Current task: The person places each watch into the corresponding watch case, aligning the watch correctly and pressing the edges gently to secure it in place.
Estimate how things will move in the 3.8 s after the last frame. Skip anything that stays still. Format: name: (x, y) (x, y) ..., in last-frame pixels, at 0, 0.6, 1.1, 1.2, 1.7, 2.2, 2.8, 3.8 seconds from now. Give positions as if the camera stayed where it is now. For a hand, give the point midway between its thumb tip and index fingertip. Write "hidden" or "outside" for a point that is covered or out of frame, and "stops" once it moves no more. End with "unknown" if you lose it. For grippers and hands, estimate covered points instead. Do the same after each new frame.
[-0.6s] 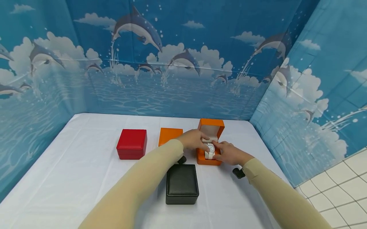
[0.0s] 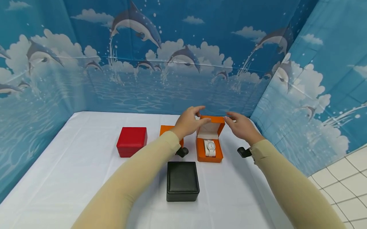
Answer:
left hand: (214, 114) (212, 118) (212, 119) (212, 119) (212, 121) (213, 124) (213, 127) (213, 135)
right hand: (230, 117) (225, 118) (225, 119) (225, 119) (225, 121) (225, 125) (226, 127) (226, 135)

